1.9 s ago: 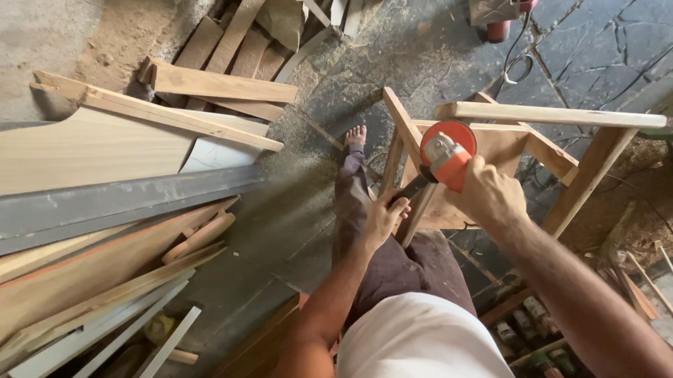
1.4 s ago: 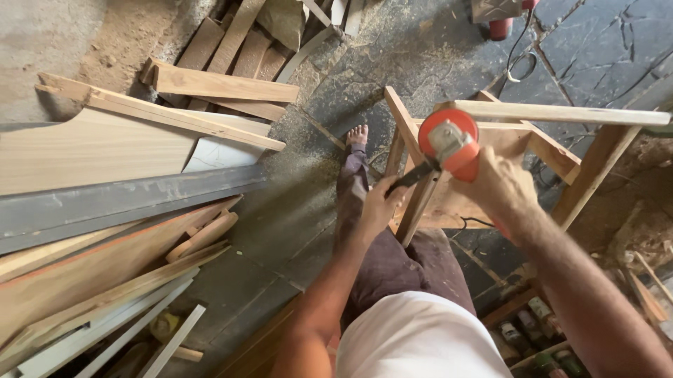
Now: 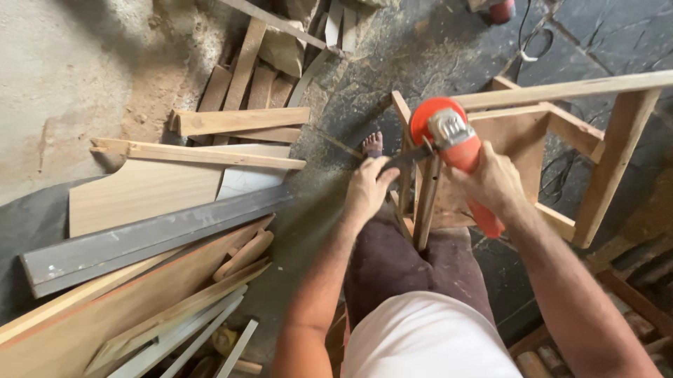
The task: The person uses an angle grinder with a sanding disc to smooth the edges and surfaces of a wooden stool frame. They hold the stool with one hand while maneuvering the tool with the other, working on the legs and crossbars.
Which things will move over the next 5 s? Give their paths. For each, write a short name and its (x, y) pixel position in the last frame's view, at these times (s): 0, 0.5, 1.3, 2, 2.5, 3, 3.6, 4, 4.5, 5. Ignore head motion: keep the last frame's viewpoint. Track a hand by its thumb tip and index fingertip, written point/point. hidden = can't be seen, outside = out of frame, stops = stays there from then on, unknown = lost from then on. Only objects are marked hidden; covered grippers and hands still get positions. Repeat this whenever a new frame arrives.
orange angle grinder: (462, 152) (461, 160) (447, 145) (447, 176) (451, 170) (451, 162) (452, 158) (452, 151) (429, 171) (428, 169)
left hand: (397, 169)/(388, 159) (396, 174)/(390, 164) (392, 179)/(393, 173) (394, 205)/(396, 203) (393, 197)/(390, 189) (390, 186)/(384, 176) (390, 178)/(382, 165) (388, 171)/(379, 159) (385, 203)/(389, 200) (389, 205)/(394, 205)
right hand: (451, 172)/(476, 159) (451, 178)/(476, 163) (439, 169)/(470, 152) (442, 199)/(469, 186) (440, 192)/(469, 183) (442, 185)/(469, 173) (445, 177)/(469, 165) (442, 170)/(468, 159) (428, 193)/(450, 183) (427, 186)/(444, 177)

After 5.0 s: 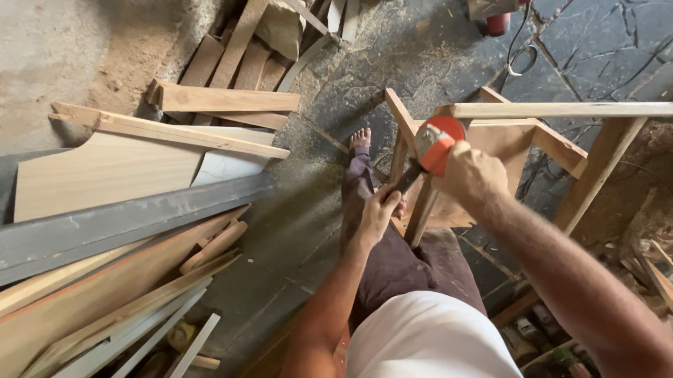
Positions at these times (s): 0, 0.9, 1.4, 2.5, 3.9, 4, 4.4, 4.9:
orange angle grinder: (442, 155) (445, 141) (447, 138) (449, 148) outside outside outside outside
left hand: (398, 193)/(402, 194) (392, 176)/(393, 170) (392, 171)/(385, 163) (388, 169)/(377, 157) (646, 19)/(637, 8) (666, 4)/outside outside outside
right hand: (444, 171)/(461, 162) (443, 162)/(470, 150) (440, 158)/(470, 144) (442, 168)/(465, 156) outside outside outside outside

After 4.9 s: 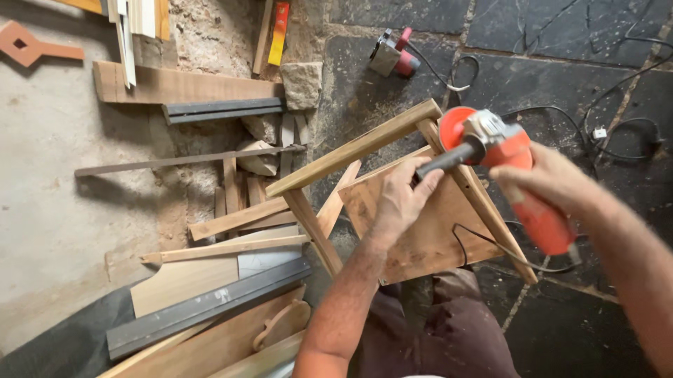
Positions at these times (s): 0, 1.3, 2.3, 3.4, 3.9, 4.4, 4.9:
orange angle grinder: (508, 155) (501, 170) (496, 153) (497, 167) (479, 146) (491, 176) (492, 178)
wooden stool frame: (421, 215) (407, 210) (412, 210) (413, 213) (399, 214) (397, 217) (404, 215)
left hand: (438, 173)/(430, 161) (390, 160)/(368, 147) (387, 161)/(369, 140) (383, 164)/(364, 141) stops
right hand: (496, 175)/(499, 160) (491, 184)/(496, 178) (490, 162)/(489, 159) (495, 175)/(483, 165) (470, 163)/(476, 152) (476, 191)/(489, 172) (477, 192)/(488, 174)

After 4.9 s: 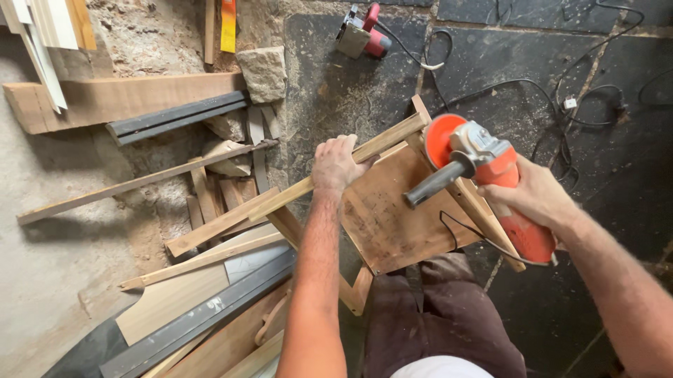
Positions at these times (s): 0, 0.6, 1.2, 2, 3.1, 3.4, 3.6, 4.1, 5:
orange angle grinder: (498, 173) (498, 152) (499, 148) (496, 160) (484, 148) (482, 153) (481, 152) (514, 150) (513, 166)
right hand: (484, 192)/(493, 168) (493, 171)/(493, 155) (488, 167)/(488, 142) (494, 168)/(480, 157) (482, 152)/(468, 154) (484, 161)/(462, 153) (480, 158)/(461, 155) (509, 171)/(495, 155) (499, 190)/(515, 160)

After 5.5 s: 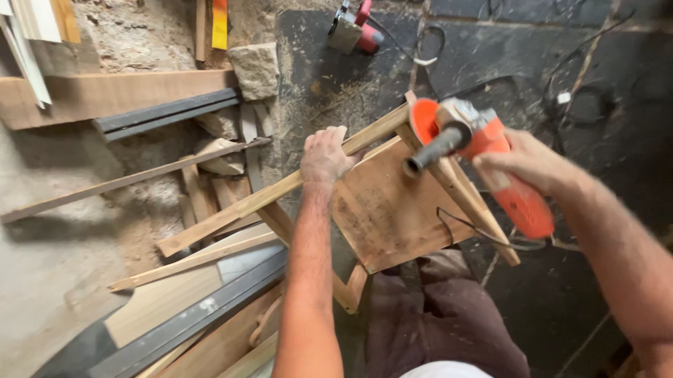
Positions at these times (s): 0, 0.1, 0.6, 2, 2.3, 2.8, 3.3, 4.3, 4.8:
orange angle grinder: (489, 147) (504, 165) (483, 150) (467, 167) (496, 163) (306, 229) (437, 194) (314, 222) (484, 181)
wooden stool frame: (400, 205) (397, 202) (406, 222) stops
left hand: (368, 152)/(346, 129) (369, 152)/(348, 130) (384, 176)/(398, 165) (406, 185)/(408, 176) (431, 175)/(428, 168) (279, 258)/(277, 244) (385, 211)/(380, 198) (288, 253)/(285, 237) (422, 200)/(416, 184)
right hand: (483, 162)/(481, 155) (495, 182)/(491, 171) (479, 174)/(506, 145) (459, 196)/(488, 170) (482, 189)/(515, 165) (302, 260)/(319, 234) (427, 213)/(454, 182) (313, 248)/(323, 223) (465, 191)/(506, 169)

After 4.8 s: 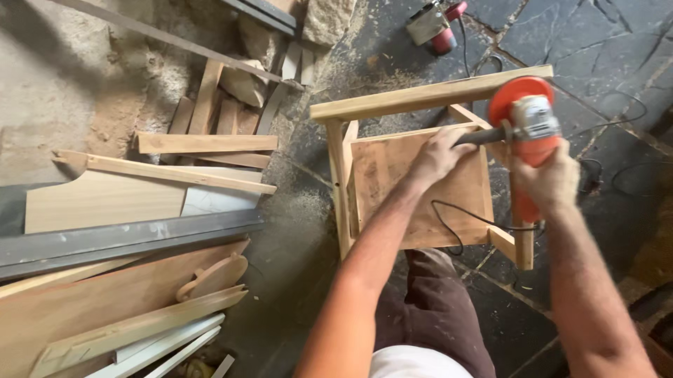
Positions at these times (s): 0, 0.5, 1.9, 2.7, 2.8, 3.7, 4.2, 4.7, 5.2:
orange angle grinder: (535, 144) (462, 114) (399, 113) (593, 119) (589, 117) (483, 123) (616, 231) (519, 220) (539, 138)
left hand: (472, 147)/(470, 132) (402, 133)/(399, 128) (349, 132)/(348, 140) (519, 115)/(511, 117) (515, 119)/(507, 119) (423, 134)/(423, 129) (562, 219)/(543, 216) (479, 220)/(459, 215) (489, 137)/(482, 120)
right hand: (508, 155)/(549, 145) (451, 142)/(472, 135) (387, 137)/(375, 119) (571, 139)/(592, 127) (563, 141)/(582, 131) (470, 148)/(498, 134) (597, 242)/(609, 234) (502, 230)/(527, 216) (517, 151)/(550, 135)

